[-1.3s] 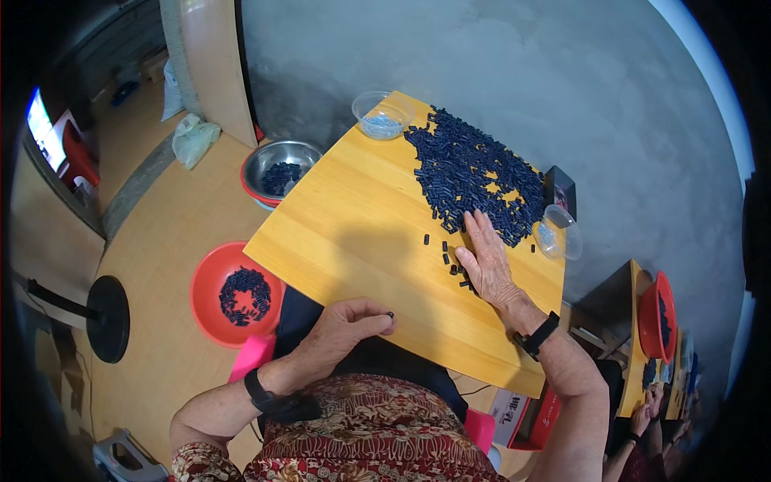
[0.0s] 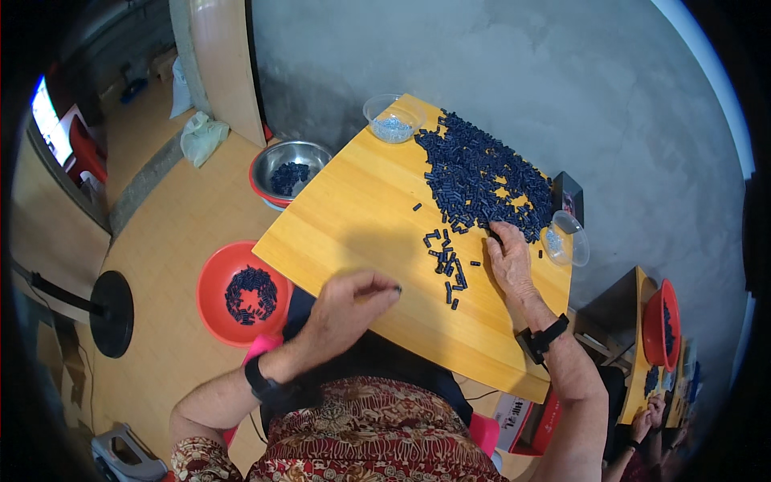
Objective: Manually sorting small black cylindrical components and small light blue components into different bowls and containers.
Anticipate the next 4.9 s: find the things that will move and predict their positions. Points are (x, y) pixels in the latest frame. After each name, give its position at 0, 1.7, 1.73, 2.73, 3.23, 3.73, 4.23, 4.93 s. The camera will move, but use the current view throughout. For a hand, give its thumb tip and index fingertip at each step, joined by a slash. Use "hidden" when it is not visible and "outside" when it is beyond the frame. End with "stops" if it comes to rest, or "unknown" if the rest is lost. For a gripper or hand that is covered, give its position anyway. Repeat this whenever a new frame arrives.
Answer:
small black cylindrical component: (398, 289) (443, 267) (442, 269) (440, 280) (442, 286) (455, 301) (456, 303) (454, 308)
left hand: (395, 299)/(394, 296) (441, 274)/(444, 267) (441, 275)/(444, 268) (434, 290)/(439, 281) (439, 297)/(442, 290) (447, 309)/(452, 303) (448, 311)/(453, 306) (449, 316)/(452, 311)
right hand: (491, 238)/(498, 219) (454, 284)/(457, 270) (453, 285)/(456, 270) (444, 298)/(451, 291) (449, 300)/(452, 296) (473, 295)/(476, 290) (466, 302)/(472, 296) (459, 313)/(465, 305)

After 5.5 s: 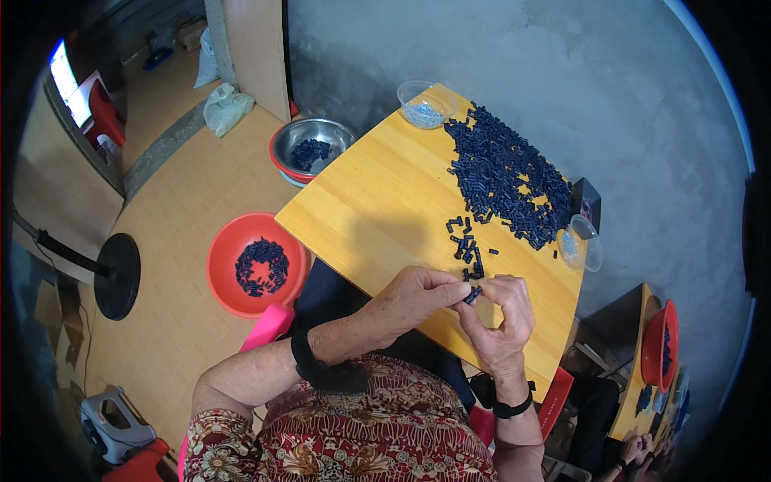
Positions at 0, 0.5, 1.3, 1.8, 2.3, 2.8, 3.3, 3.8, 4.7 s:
small black cylindrical component: (471, 295) (468, 299) (470, 290) (473, 289) (476, 290) (473, 289) (473, 283) (472, 284) (467, 279)
left hand: (466, 293)/(469, 307) (463, 304)/(465, 315) (465, 296)/(469, 301) (466, 293)/(469, 299) (468, 295)/(471, 301) (466, 297)/(471, 299) (465, 292)/(468, 293) (465, 291)/(467, 293) (461, 287)/(464, 282)
right hand: (462, 301)/(482, 290) (461, 305)/(475, 296) (479, 292)/(480, 290) (464, 304)/(482, 275) (469, 297)/(483, 281) (478, 297)/(482, 284) (470, 301)/(484, 279) (464, 299)/(481, 276) (476, 283)/(476, 279)

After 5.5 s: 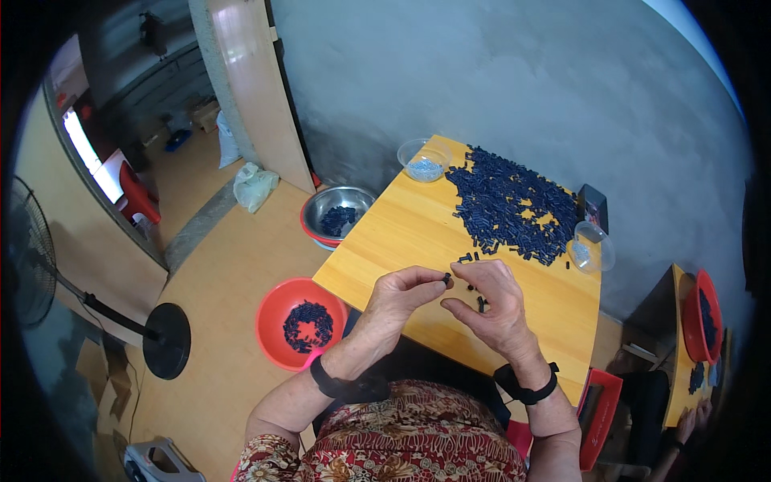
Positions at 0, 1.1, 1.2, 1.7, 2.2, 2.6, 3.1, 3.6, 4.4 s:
small black cylindrical component: (447, 280) (401, 277) (400, 279) (400, 280) (401, 281) (405, 286) (404, 281) hidden hidden
left hand: (440, 284)/(447, 279) (395, 279)/(405, 281) (394, 280)/(405, 283) (394, 280)/(404, 284) (397, 283)/(406, 285) (400, 285)/(408, 286) (392, 274)/(407, 277) (382, 260)/(411, 257) (379, 268)/(407, 270)
right hand: (450, 302)/(459, 269) (403, 291)/(409, 273) (401, 293)/(407, 276) (404, 291)/(407, 271) (399, 295)/(411, 281) (405, 296)/(417, 287) (405, 291)/(417, 281) (385, 307)/(392, 291) (377, 318)/(383, 304)

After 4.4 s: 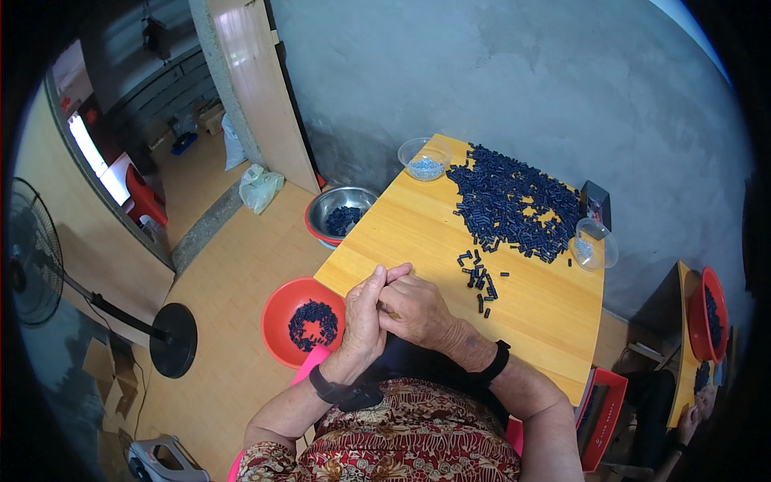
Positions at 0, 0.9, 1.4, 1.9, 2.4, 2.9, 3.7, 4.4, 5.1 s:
small bunch of black cylindrical components: (478, 278) (478, 278) (478, 278) (478, 278) (478, 278) (473, 268) (474, 267) (470, 271) (462, 266)
left hand: (376, 266)/(405, 267) (301, 222)/(308, 216) (224, 204)/(227, 200) (303, 321)/(306, 324) (275, 281)/(278, 276) (303, 252)/(309, 250) (319, 259)/(323, 257) (326, 266)/(330, 264) (330, 270)/(333, 269)
right hand: (375, 315)/(381, 301) (442, 279)/(444, 264) (501, 277)/(503, 270) (519, 284)/(518, 278) (500, 320)/(517, 272) (466, 314)/(474, 265) (481, 290)/(490, 250) (471, 302)/(474, 258) (456, 282)/(462, 244)

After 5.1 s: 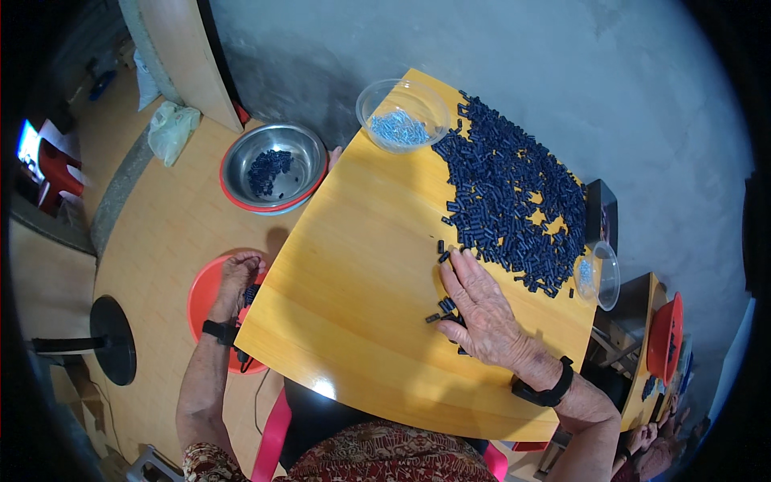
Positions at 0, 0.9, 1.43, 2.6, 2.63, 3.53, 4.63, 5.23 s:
stainless steel bowl: (275, 165) (275, 165) (275, 172) (269, 204) (271, 202) (249, 223) (260, 232) (265, 221)
small bunch of black cylindrical components: (451, 311) (461, 311) (461, 311) (461, 311) (461, 311) (461, 311) (455, 309) (429, 281)
left hand: (256, 259)/(259, 255) (257, 209)/(250, 216) (259, 211)/(244, 216) (233, 237)/(232, 237) (233, 238)/(232, 236) (207, 292)/(205, 287) (212, 293)/(207, 286) (212, 270)/(211, 255)
right hand: (438, 325)/(449, 266) (470, 333)/(479, 276) unknown

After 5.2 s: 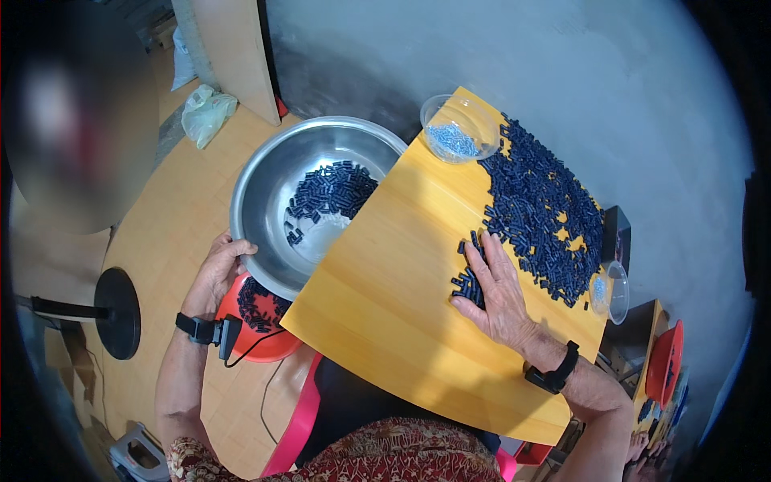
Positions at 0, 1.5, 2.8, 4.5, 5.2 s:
small bunch of black cylindrical components: (470, 277) (373, 242) (373, 242) (346, 236) hidden
right hand: (454, 303)/(472, 246) (426, 251)/(436, 212) (457, 305)/(431, 263) (362, 264)/(372, 214) (483, 192)/(487, 177)

